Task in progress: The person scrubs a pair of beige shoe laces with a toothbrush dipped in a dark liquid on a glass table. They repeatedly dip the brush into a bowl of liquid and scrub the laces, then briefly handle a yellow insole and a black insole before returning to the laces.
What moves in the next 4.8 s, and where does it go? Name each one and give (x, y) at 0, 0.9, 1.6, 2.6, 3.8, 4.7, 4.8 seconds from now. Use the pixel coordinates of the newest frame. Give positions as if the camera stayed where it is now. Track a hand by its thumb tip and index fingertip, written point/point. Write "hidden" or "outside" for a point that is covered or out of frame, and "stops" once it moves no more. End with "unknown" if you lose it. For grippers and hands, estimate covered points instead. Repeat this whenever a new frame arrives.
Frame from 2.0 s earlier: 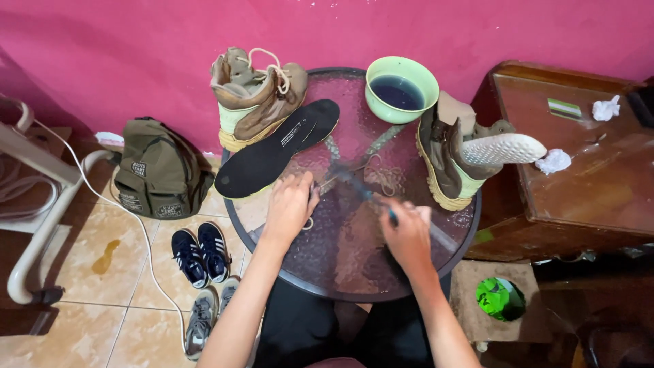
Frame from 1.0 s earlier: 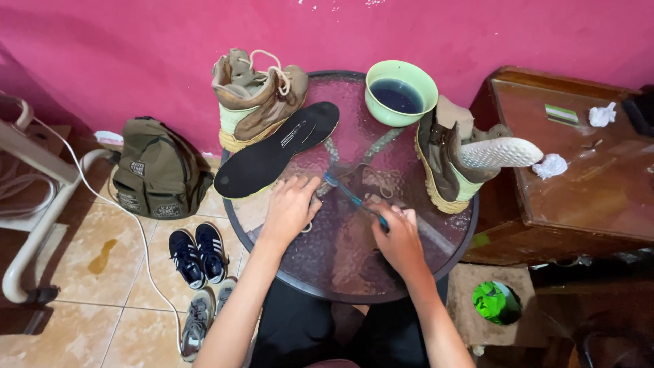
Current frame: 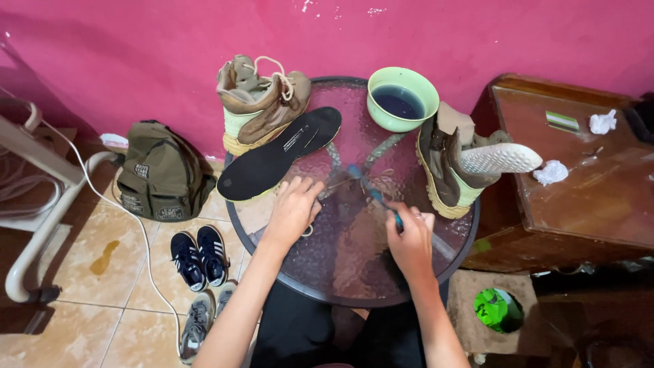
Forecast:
blue toothbrush: (375, 194) (358, 205) (380, 194) (374, 197) (367, 197) (360, 205) (380, 194)
right hand: (391, 216)/(386, 207) (374, 220)/(370, 215) (392, 214)/(390, 206) (390, 215)/(386, 208) (384, 216)/(381, 207) (383, 220)/(379, 213) (394, 214)/(390, 206)

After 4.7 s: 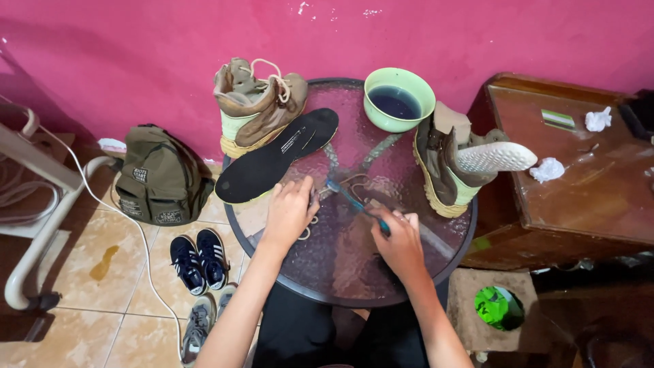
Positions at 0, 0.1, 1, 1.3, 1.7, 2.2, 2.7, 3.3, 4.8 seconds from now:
blue toothbrush: (358, 205) (378, 194) (365, 204) (361, 204) (382, 191) (372, 197) (363, 205) (381, 198) (392, 193)
left hand: (317, 197)/(311, 189) (314, 199)/(317, 186) (321, 198)/(316, 194) (315, 199)/(314, 189) (317, 203)/(321, 191) (318, 205)/(320, 192) (318, 200)/(315, 185) (318, 208)/(309, 181) (318, 205)/(313, 204)
right hand: (382, 220)/(378, 213) (392, 214)/(389, 206) (382, 224)/(377, 215) (379, 220)/(375, 215) (394, 212)/(391, 204) (386, 216)/(383, 209) (380, 222)/(377, 216) (391, 214)/(388, 208) (402, 213)/(400, 202)

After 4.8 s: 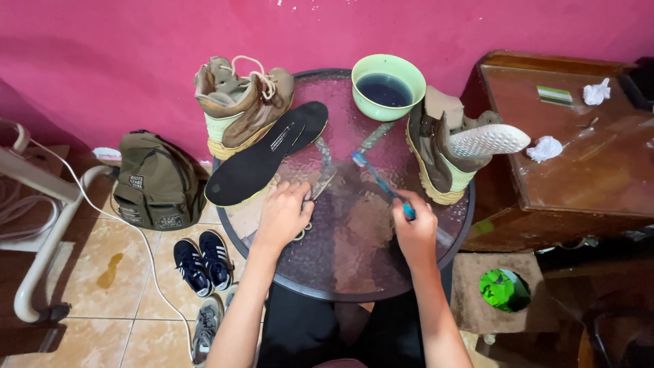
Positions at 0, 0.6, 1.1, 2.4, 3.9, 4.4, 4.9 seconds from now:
blue toothbrush: (384, 185) (380, 185) (383, 188) (423, 173) (406, 163) (393, 89) (381, 85)
beige shoelace: (315, 195) (314, 197) (311, 208) (395, 169) stops
black insole with yellow underside: (256, 164) (256, 164) (256, 164) (256, 164) (323, 193) (321, 191) (317, 191)
left hand: (311, 202)/(305, 201) (315, 192)/(317, 186) (300, 225)/(305, 207) (392, 166)/(396, 154) (315, 185)/(305, 160) (308, 197)/(305, 179) (304, 196)/(299, 178)
right hand: (396, 205)/(393, 194) (394, 202)/(391, 193) (395, 201)/(392, 193) (436, 201)/(436, 193) (420, 190)/(417, 177) (398, 91)/(402, 87) (386, 80)/(386, 85)

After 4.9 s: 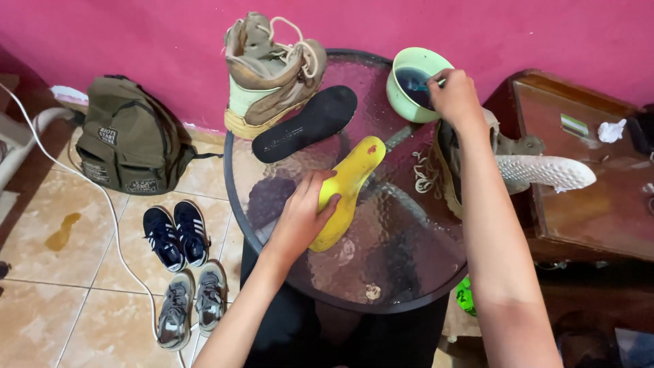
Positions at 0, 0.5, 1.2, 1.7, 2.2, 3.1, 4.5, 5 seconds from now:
blue toothbrush: (425, 85) (427, 87) (426, 93) (440, 90) (435, 97) (434, 105) (382, 193) (393, 183)
black insole with yellow underside: (345, 191) (362, 197) (332, 176) (337, 174) (332, 173) (340, 173) (344, 186) (347, 184)
left hand: (337, 198)/(335, 176) (334, 204)/(358, 192) (305, 171)/(313, 171) (339, 145)/(339, 132) (307, 158)/(294, 139) (334, 197)/(332, 170) (332, 200)/(332, 188) (325, 199)/(332, 184)
right hand: (433, 81)/(430, 86) (435, 85)/(431, 88) (442, 95)/(431, 89) (454, 104)/(443, 95) (447, 112)/(440, 102) (438, 111)/(435, 103) (396, 223)/(401, 205) (400, 204)/(411, 194)

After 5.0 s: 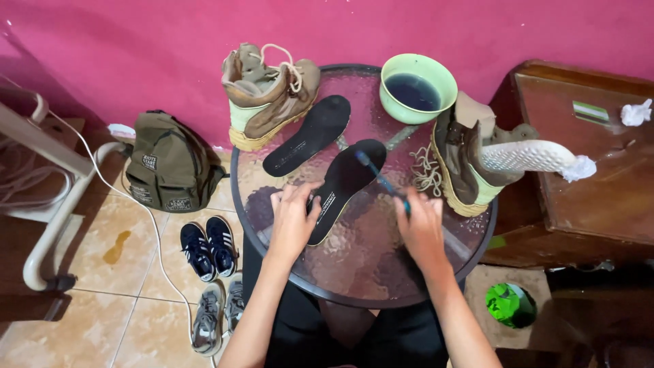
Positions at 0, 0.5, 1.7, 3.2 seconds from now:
blue toothbrush: (384, 181) (383, 178) (370, 182) (381, 185)
left hand: (318, 200)/(323, 185) (334, 205)/(331, 186) stops
right hand: (393, 201)/(403, 191) (392, 194)/(398, 189) (381, 192)/(382, 185) (391, 200)/(393, 189)

